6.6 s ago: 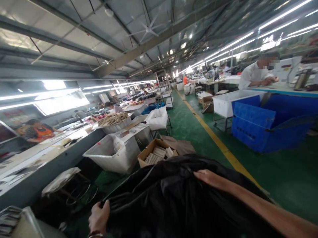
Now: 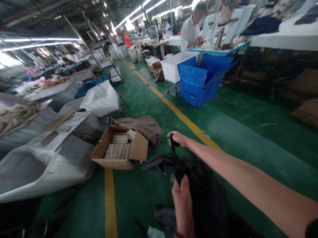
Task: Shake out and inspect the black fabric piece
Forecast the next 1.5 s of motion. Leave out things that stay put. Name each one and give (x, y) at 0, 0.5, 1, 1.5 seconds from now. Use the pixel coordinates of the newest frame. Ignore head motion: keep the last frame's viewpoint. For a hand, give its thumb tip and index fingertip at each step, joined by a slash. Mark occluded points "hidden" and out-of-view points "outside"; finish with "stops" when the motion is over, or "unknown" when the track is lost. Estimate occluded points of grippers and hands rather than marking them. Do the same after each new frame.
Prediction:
black fabric piece: (198, 188) (184, 208) (176, 187) (170, 168)
left hand: (185, 174)/(184, 169) (165, 195)/(167, 193) unknown
right hand: (171, 133)/(171, 136) (177, 177)/(179, 177) unknown

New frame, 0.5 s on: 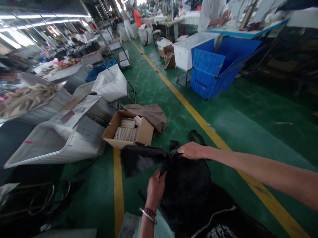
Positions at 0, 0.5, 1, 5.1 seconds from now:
black fabric piece: (181, 182) (176, 165) (172, 150) hidden

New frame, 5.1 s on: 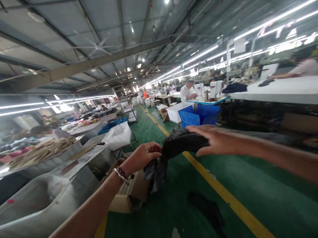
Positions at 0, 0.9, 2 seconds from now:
black fabric piece: (174, 147) (209, 174) (191, 206)
left hand: (161, 154)/(161, 151) (155, 172)/(155, 172) unknown
right hand: (191, 162)/(182, 137) (228, 163)/(233, 168) (218, 205)/(212, 205)

